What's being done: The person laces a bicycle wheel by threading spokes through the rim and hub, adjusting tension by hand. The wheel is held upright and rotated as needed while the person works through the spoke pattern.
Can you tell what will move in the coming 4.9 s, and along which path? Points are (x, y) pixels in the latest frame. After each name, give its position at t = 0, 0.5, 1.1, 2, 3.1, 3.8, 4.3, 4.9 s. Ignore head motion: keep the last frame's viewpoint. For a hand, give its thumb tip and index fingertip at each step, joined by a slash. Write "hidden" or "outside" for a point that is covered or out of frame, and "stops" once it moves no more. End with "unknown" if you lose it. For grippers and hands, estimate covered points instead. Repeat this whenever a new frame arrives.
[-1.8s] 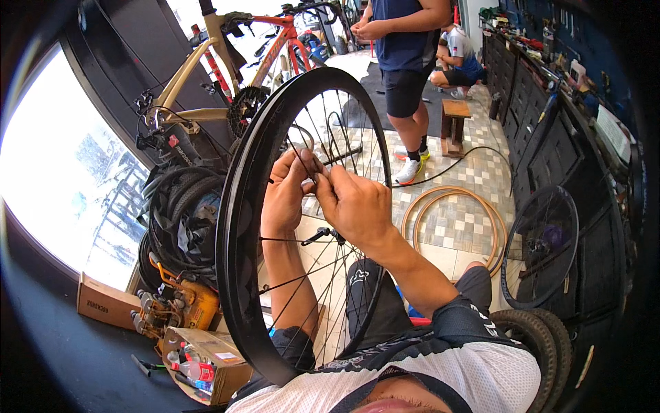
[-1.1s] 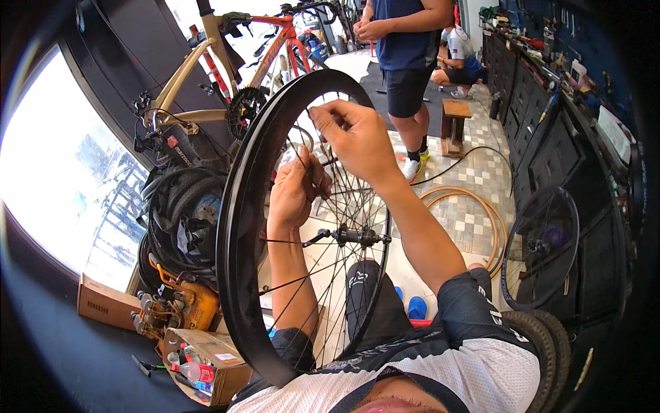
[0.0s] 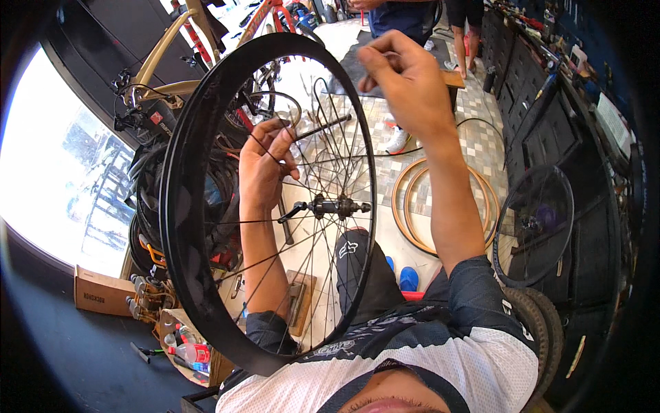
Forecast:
thin black spoke: (325, 108) (398, 194) (368, 202) (299, 194) (281, 171) (287, 191) (275, 183) (270, 183)
left hand: (288, 129)/(297, 132) (277, 160)/(304, 170) (257, 168)/(315, 177) (268, 188)/(281, 192) (202, 182)/(207, 152) (210, 187)/(222, 167) (219, 177)/(231, 155) (215, 178)/(237, 156)
right hand: (363, 54)/(364, 61) (449, 186)/(449, 185) (409, 206)/(410, 203) (329, 177)/(336, 169) (353, 152)/(339, 173) (441, 97)/(419, 102) (303, 204)/(299, 188) (295, 199)/(291, 186)

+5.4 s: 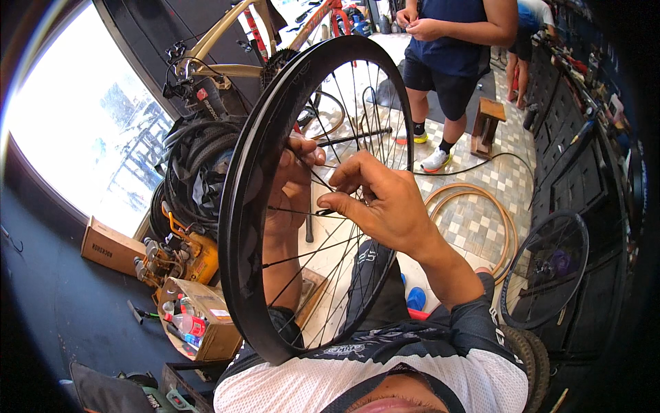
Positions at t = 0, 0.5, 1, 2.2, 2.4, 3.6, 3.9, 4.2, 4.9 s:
thin black spoke: (318, 176) (319, 177) (318, 175) (318, 177) (324, 188) (360, 138) (356, 136) stops
left hand: (274, 156)/(292, 143) (274, 155)/(291, 143) (274, 157)/(292, 145) (277, 161)/(295, 148) (279, 160)/(293, 148) (333, 83)/(361, 76) (323, 78)/(345, 71) (323, 80)/(347, 74) (316, 79)/(340, 72)
right hand: (326, 199)/(334, 182) (324, 195)/(331, 175) (320, 192)/(329, 175) (322, 196)/(326, 179) (356, 146)/(361, 131) (361, 149)/(361, 137) (357, 150)/(355, 137) stops

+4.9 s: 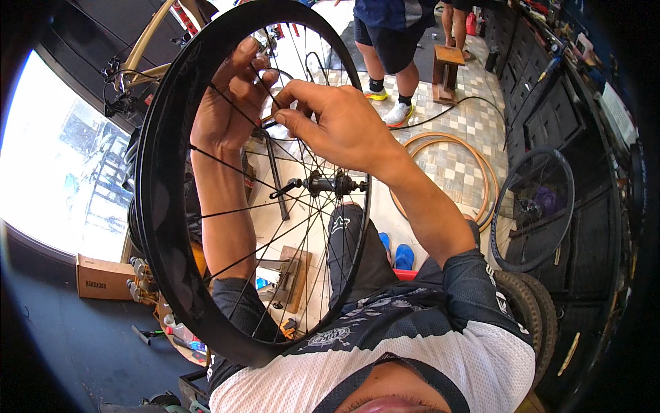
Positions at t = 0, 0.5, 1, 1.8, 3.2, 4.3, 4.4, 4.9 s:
black bicycle wheel: (255, 183) (257, 181) (263, 180) (270, 180) (265, 180) (257, 183) stops
thin black spoke: (276, 105) (280, 103) (294, 103) (289, 103) (264, 127) hidden hidden hidden
left hand: (225, 57)/(250, 43) (231, 59)/(255, 47) (253, 46)/(263, 45) (254, 54)/(276, 47) (209, 122)/(239, 92) (226, 159)/(247, 162) (239, 165)/(256, 175) (253, 162)/(263, 181)
right hand: (280, 118)/(285, 107) (284, 116)/(287, 105) (299, 118)/(306, 111) (295, 120)/(302, 110) (274, 163)/(269, 130) (346, 175)/(335, 167) (344, 177)/(336, 167) (351, 214)/(341, 181)

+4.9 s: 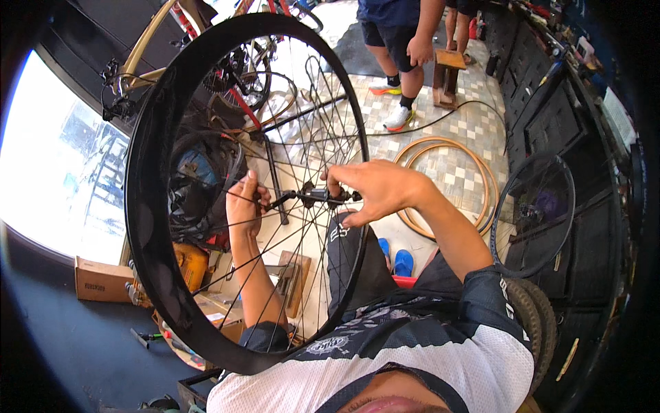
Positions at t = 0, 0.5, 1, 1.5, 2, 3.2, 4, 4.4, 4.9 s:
black bicycle wheel: (250, 193) (256, 190) (260, 193) (264, 191) (265, 191) (261, 189) (258, 191) (263, 190) (264, 191)
thin black spoke: hidden hidden hidden hidden hidden hidden (302, 151) (302, 155) (295, 133)
left hand: (250, 170)/(259, 189) (291, 180)/(285, 187) (208, 101)/(225, 81) (239, 52)/(259, 57) (234, 51)/(261, 42) (236, 62)/(261, 51) (225, 71)/(248, 55) (230, 69)/(256, 59) (235, 66)/(257, 58)
right hand: (349, 224)/(338, 190) (341, 212)/(348, 193) (346, 207)/(354, 194) (351, 208)/(358, 195) (371, 208)/(367, 197) (408, 197)/(402, 178) (331, 177)/(321, 157) (314, 176)/(318, 154) (297, 165)/(299, 160)

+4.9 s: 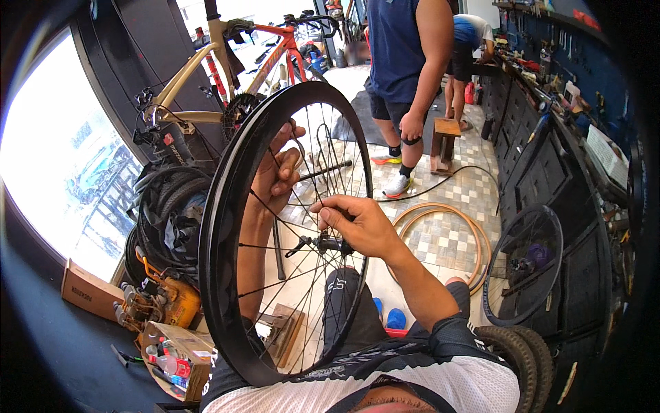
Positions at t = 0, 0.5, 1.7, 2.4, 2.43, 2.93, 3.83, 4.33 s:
black bicycle wheel: (287, 233) (287, 234) (286, 236) (293, 242) (294, 241) (290, 234) (275, 216) (281, 229)
thin black spoke: (315, 191) (314, 190) (319, 175) (309, 185) (308, 186) (300, 194) (276, 215) (282, 224)
left hand: (278, 129)/(293, 126) (282, 128)/(298, 127) (277, 126)/(299, 124) (255, 167)/(284, 139) (254, 170)/(285, 139) (271, 158)/(289, 142) (236, 221)/(235, 200) (255, 223)/(246, 195)
right hand: (315, 216)/(315, 213) (314, 213)/(318, 208) (323, 195)/(324, 189) (333, 193)/(336, 175) (327, 198)/(329, 180) (302, 208)/(304, 202) (292, 225)/(277, 210) (289, 233)/(283, 219)

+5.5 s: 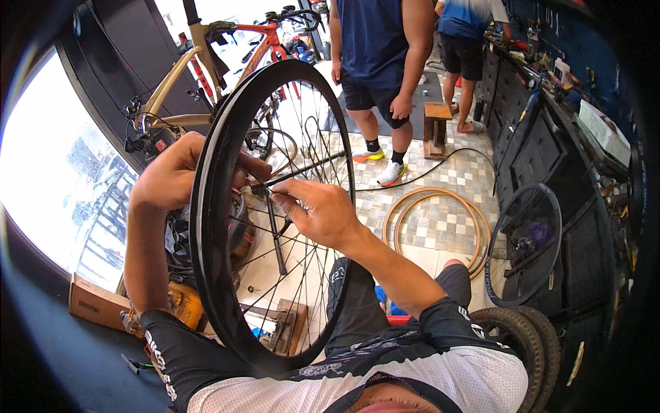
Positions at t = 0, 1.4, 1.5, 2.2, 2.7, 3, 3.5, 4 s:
black bicycle wheel: (273, 217) (250, 228) (251, 230) (256, 225) (254, 226) (257, 225) (259, 225) (267, 222)
thin black spoke: (272, 192) (254, 211) (254, 214) (254, 210) (252, 215) (253, 216) (252, 216) hidden
left hand: (236, 184)/(251, 173) (237, 195)/(210, 169) (242, 199)/(216, 169) (230, 197)/(214, 171) (232, 205)/(220, 180) (228, 203)/(214, 182) (227, 206)/(218, 178) (206, 184)/(201, 161)
right hand: (277, 199)/(277, 191) (269, 220)/(262, 209) (271, 218)/(265, 208) (262, 216)/(266, 204) (257, 221)/(274, 217) (257, 223)/(273, 222) (255, 220)/(271, 220) (287, 158)/(295, 154)

